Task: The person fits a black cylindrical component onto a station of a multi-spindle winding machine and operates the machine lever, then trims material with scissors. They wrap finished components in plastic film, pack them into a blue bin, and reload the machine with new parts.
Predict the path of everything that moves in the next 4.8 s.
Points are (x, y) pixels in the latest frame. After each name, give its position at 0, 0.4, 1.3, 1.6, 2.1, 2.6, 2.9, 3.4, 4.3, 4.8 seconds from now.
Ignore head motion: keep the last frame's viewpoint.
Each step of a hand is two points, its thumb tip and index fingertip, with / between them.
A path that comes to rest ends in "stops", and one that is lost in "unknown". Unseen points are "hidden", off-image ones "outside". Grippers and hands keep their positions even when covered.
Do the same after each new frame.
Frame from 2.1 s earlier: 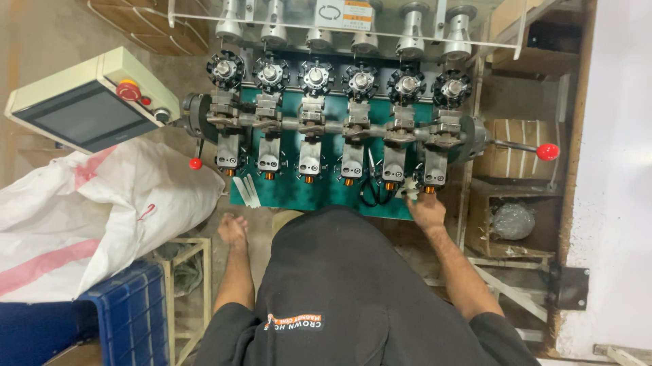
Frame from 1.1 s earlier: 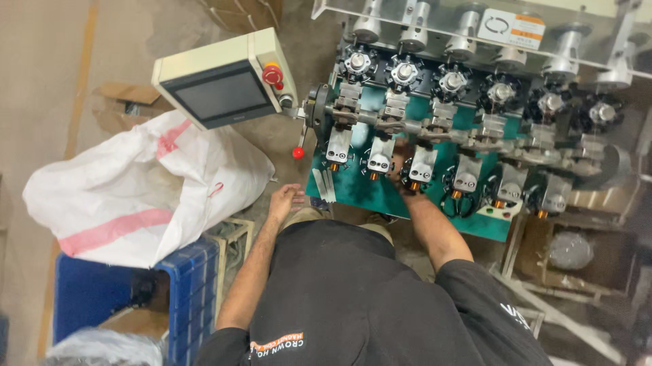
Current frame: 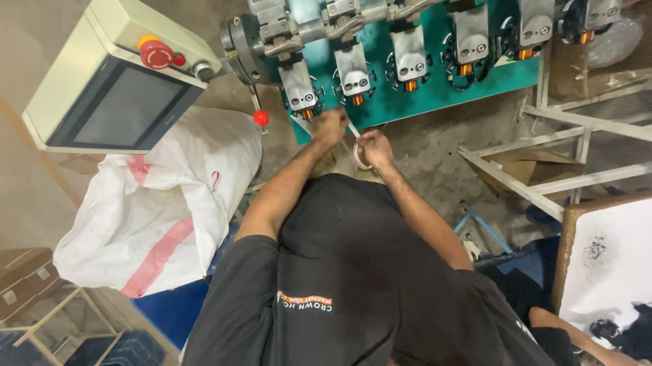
roll of white tape: (362, 156) (354, 158) (354, 158) (351, 145) (344, 155) (347, 155) (341, 155) (346, 156) (341, 158) (354, 159)
left hand: (352, 113)/(347, 110) (343, 108)/(337, 101) (338, 89)/(326, 75) (357, 142)/(350, 139) (339, 93)/(329, 80) (337, 107)/(328, 106) (336, 97)/(325, 93) (335, 119)/(330, 116) (318, 105)/(311, 111) (331, 107)/(321, 107)
right hand: (352, 126)/(356, 127) (354, 129)/(352, 127) (353, 133)/(350, 131) (348, 134)/(339, 122) (339, 126)/(340, 127) (338, 134)/(339, 133) (336, 127)/(332, 128) (335, 137)/(338, 136) (332, 138)/(333, 138) (349, 137)/(343, 136)

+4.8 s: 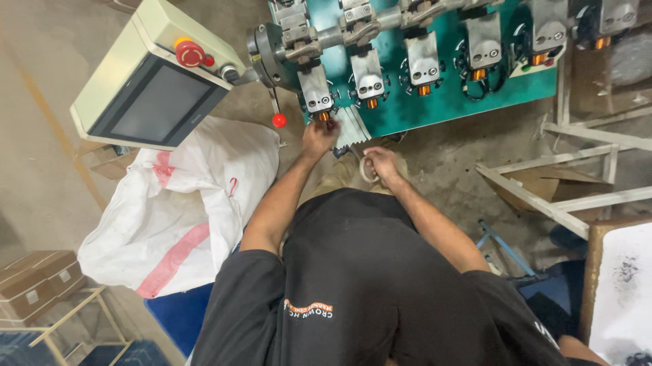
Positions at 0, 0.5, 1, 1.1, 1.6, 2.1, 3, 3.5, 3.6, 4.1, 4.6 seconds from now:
black-handled scissors: (479, 83) (479, 83) (476, 75) (476, 77) (457, 124) outside outside outside outside outside outside
roll of white tape: (369, 169) (405, 84) stops
left hand: (348, 117)/(338, 117) (418, 163)/(409, 156) outside outside outside outside outside outside outside outside outside
right hand: (364, 147)/(358, 146) (424, 85)/(435, 69) (464, 92)/(482, 80) (470, 84)/(488, 67) (452, 123)/(453, 130) outside outside outside outside outside outside

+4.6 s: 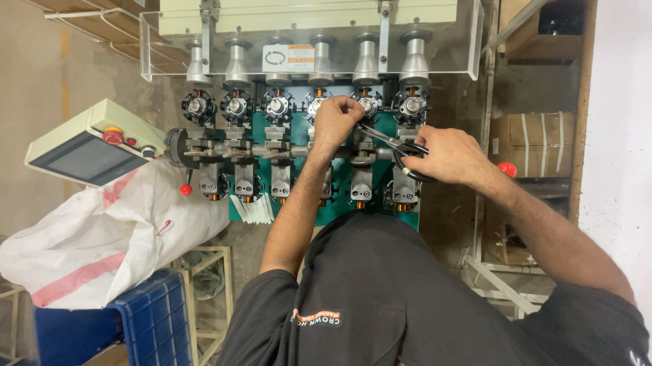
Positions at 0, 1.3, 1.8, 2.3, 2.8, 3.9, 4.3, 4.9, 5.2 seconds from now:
black-handled scissors: (396, 145) (399, 158) (402, 159) (399, 160) (399, 161) (374, 151) (342, 148) (369, 164) (343, 151)
left hand: (360, 112)/(359, 111) (341, 103)/(338, 99) (342, 98)/(339, 95) (338, 93)/(335, 90) (348, 104)/(345, 102) (318, 115)/(311, 115) (319, 100)/(319, 100) (307, 125)/(311, 122) (278, 116)/(270, 118)
right hand: (408, 163)/(423, 149) (407, 168)/(421, 162) (410, 169)/(422, 163) (408, 172)/(419, 164) (408, 174)/(419, 165) (385, 166)/(396, 147) (352, 158)/(366, 148) (379, 174)/(389, 166) (352, 165)/(363, 150)

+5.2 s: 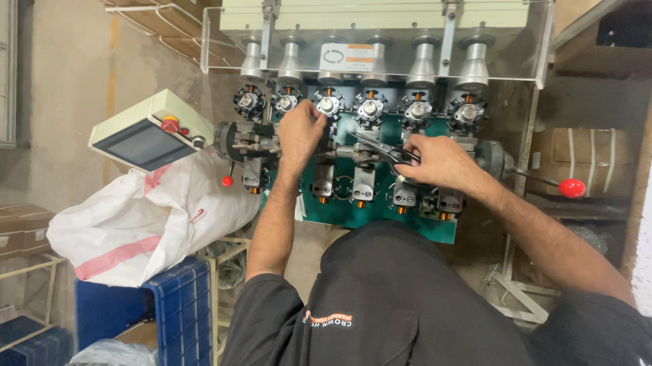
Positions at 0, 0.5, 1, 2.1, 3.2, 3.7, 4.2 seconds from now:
black-handled scissors: (390, 154) (349, 151) (366, 153) (331, 149) (282, 149) (358, 230) (404, 214)
left hand: (325, 115)/(317, 116) (328, 96)/(329, 94) (314, 126)/(319, 117) (284, 128)/(288, 120) (252, 120)/(256, 116) (242, 118)/(247, 110) (257, 179)/(262, 172)
right hand: (399, 169)/(410, 154) (359, 163)/(375, 155) (374, 162)/(387, 155) (339, 157)/(355, 149) (287, 160)/(304, 154) (372, 245)/(372, 235) (394, 215)/(409, 214)

